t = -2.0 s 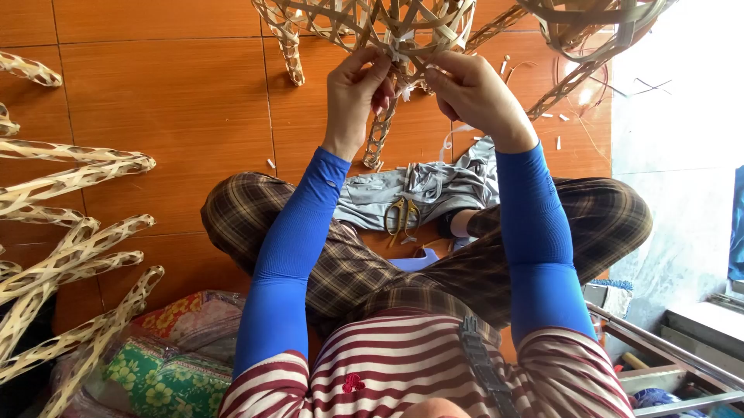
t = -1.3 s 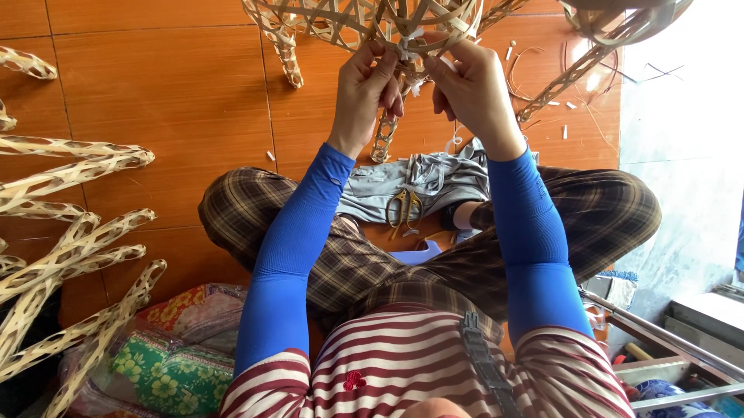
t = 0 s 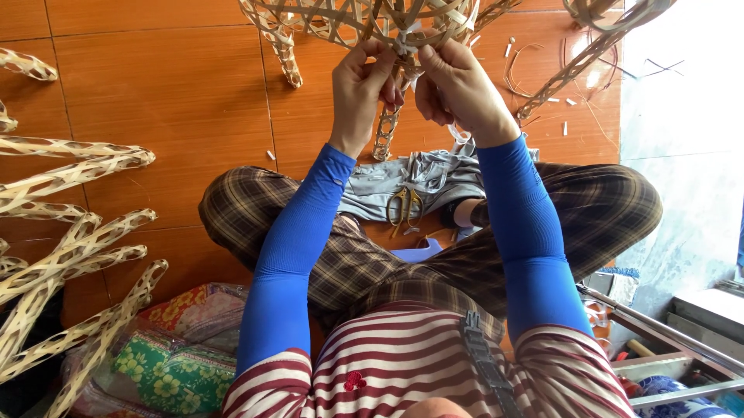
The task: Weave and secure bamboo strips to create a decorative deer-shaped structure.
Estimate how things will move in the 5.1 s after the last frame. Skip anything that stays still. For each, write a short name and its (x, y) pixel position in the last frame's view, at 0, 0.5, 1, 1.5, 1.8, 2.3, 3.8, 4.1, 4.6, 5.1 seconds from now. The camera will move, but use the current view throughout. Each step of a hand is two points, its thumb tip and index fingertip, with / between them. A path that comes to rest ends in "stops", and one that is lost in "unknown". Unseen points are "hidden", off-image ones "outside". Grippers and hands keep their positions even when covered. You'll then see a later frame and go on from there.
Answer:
woven bamboo deer frame: (378, 19) (377, 17) (381, 17) (377, 12) (377, 13) outside outside stops
white plastic tying ribbon: (406, 49) (406, 45) (410, 44) (407, 40) (408, 47) (407, 32) (395, 45) (394, 45) (394, 41) (396, 34)
left hand: (389, 51)/(398, 58) (392, 50)/(379, 38) (402, 55)/(395, 44) (401, 48)/(393, 43) (398, 54)/(384, 42) (401, 61)/(398, 41) (381, 49)/(371, 42) (378, 48)/(371, 47) (382, 41)/(369, 49) (384, 40)/(371, 54)
right hand: (426, 44)/(408, 56) (428, 42)/(411, 53) (430, 39)/(421, 61) (425, 36)/(408, 52) (426, 39)/(404, 50) (422, 37)/(414, 59) (414, 42)/(400, 52) (412, 42)/(399, 57) (415, 68)/(409, 53) (404, 64)/(395, 39)

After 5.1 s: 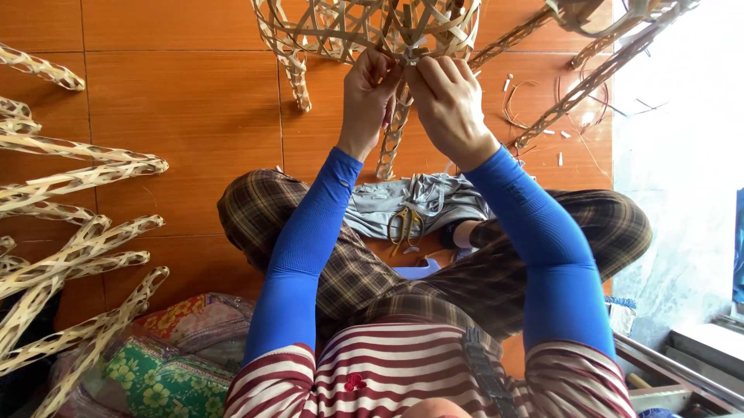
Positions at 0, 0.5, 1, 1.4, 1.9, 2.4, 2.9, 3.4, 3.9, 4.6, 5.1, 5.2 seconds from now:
woven bamboo deer frame: (378, 26) (365, 28) (356, 29) (361, 29) (364, 35) (355, 61) (347, 83) (343, 75) (354, 75) (349, 80) (354, 79) (345, 82)
white plastic tying ribbon: (408, 60) (418, 51) (421, 82) (420, 92) (441, 87) (436, 95) (440, 136) (421, 150) (415, 164) (418, 168) (415, 183) (411, 176)
left hand: (397, 66)/(384, 78) (392, 68)/(384, 74) (394, 59)/(390, 60) (406, 66)/(404, 58) (388, 73)/(384, 78) (414, 93)/(407, 101) (438, 124)/(427, 123) (427, 116)/(426, 103) (426, 136)/(417, 134) (420, 125)/(417, 119) (428, 140)/(416, 146) (434, 137)/(423, 136)
right hand: (415, 87)/(408, 65) (413, 82)/(417, 66) (422, 74)/(428, 65) (430, 78)/(433, 66) (455, 84)/(462, 80) (438, 83)/(451, 92) (435, 101)/(442, 97) (436, 118)/(434, 108) (430, 143)/(439, 139) (433, 123)/(435, 115) (448, 106)/(455, 106) (450, 108)/(456, 108)

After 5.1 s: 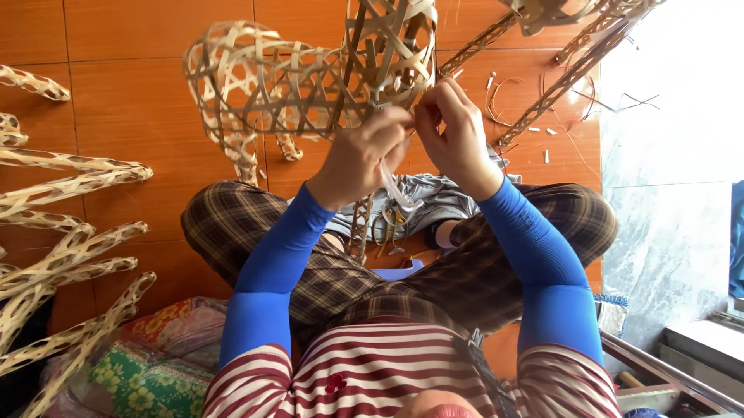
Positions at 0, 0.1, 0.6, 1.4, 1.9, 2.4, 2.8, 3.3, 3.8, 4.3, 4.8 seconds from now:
woven bamboo deer frame: (325, 81) (316, 84) (340, 82) (333, 83) (331, 81) (333, 79) (336, 76) (340, 78) (351, 71) (379, 47) (388, 73)
white plastic tying ribbon: (391, 183) (386, 177) (363, 188) (414, 155) (411, 161) (403, 132) (412, 168) (431, 141) (405, 123) (406, 110) (406, 110)
left hand: (403, 140)/(392, 147) (408, 137)/(396, 137) (389, 155)/(386, 151) (399, 135)/(402, 127) (401, 137)/(400, 124) (399, 134)/(405, 99) (393, 125)/(396, 108) (397, 139)/(393, 138) (381, 193)/(359, 179) (362, 124)/(351, 106) (358, 165)/(343, 162)
right hand: (421, 107)/(427, 106) (423, 109)/(428, 108) (418, 152)/(423, 153) (406, 143)/(415, 142) (416, 136)/(411, 123) (406, 135)/(404, 120) (409, 134)/(405, 124) (425, 111)/(430, 104) (424, 111)/(420, 107) (371, 179)/(365, 156) (393, 217)/(398, 216)

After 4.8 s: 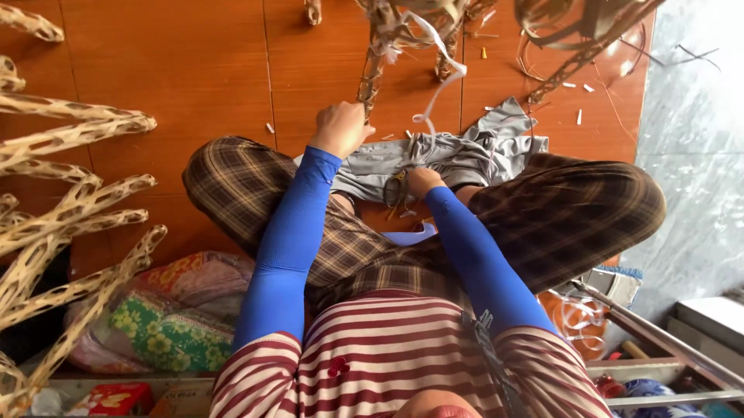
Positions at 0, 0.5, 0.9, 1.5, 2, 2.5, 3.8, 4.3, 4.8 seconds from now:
woven bamboo deer frame: (413, 23) outside outside outside outside outside (420, 24) (419, 28) (425, 26)
white plastic tying ribbon: (448, 75) (448, 75) (403, 114) (402, 176) (448, 119) (418, 131) (391, 201) stops
yellow-handled scissors: (398, 192) (391, 193) (381, 185) (425, 190) (443, 133) (426, 140) (404, 181) stops
left hand: (373, 130)/(357, 126) (399, 50)/(400, 9) (408, 52)/(409, 41) (399, 44)/(396, 45) (397, 48)/(396, 50) (365, 95)/(361, 80) (348, 56)/(339, 37) (346, 65)/(342, 49) (346, 73)/(332, 36)
right hand: (405, 185)/(411, 183) (395, 189)/(400, 188) (385, 196)/(396, 160) (434, 218)/(426, 169) (444, 138)/(435, 116) (418, 145)/(415, 141) (420, 65)/(431, 41) (422, 85)/(415, 70) (438, 82)/(443, 64)

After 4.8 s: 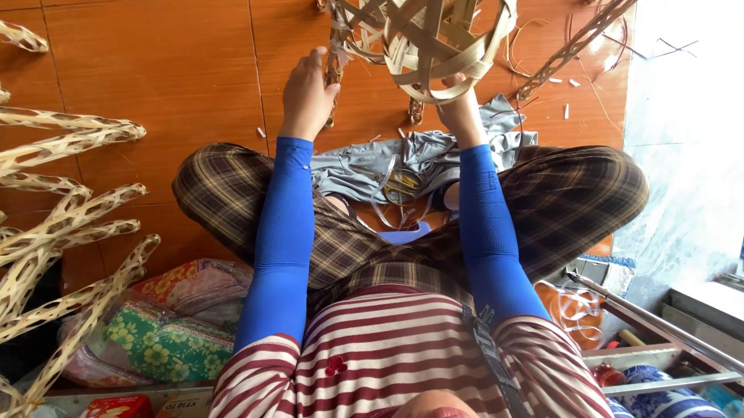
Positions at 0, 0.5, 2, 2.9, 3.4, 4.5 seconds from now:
woven bamboo deer frame: (413, 35) (406, 20) (392, 12) (403, 57) (409, 60) (388, 60)
left hand: (337, 84)/(322, 49) (349, 72)/(311, 20) (345, 50)/outside (340, 60)/(337, 46) (342, 66)/(336, 52) (333, 78)/(313, 59)
right hand: (428, 88)/(432, 71) (438, 75)/(438, 56) outside (419, 64)/(418, 51) (426, 66)/(422, 55) (424, 79)/(423, 57)

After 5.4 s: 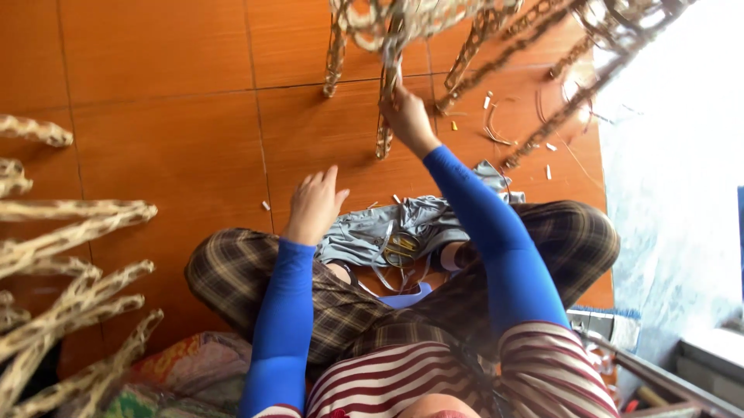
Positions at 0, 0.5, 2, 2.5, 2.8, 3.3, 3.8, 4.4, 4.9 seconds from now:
woven bamboo deer frame: (407, 21) (386, 28) (397, 68) (397, 68) (397, 68) hidden hidden hidden hidden
pale woven bamboo deer body: hidden hidden (94, 267) (178, 197) (232, 151) (329, 70) (377, 89) (391, 86) (401, 86)
left hand: (346, 191)/(333, 166) (347, 192)/(336, 170) (108, 302)/(92, 302) unknown
right hand: (381, 101)/(384, 96) (410, 78)/(410, 71) (370, 260)/(377, 256) (375, 249)/(382, 247) (386, 227)/(392, 227) (406, 193)/(404, 185) (416, 133)/(438, 105) (421, 126)/(442, 102) (427, 122)/(443, 103)

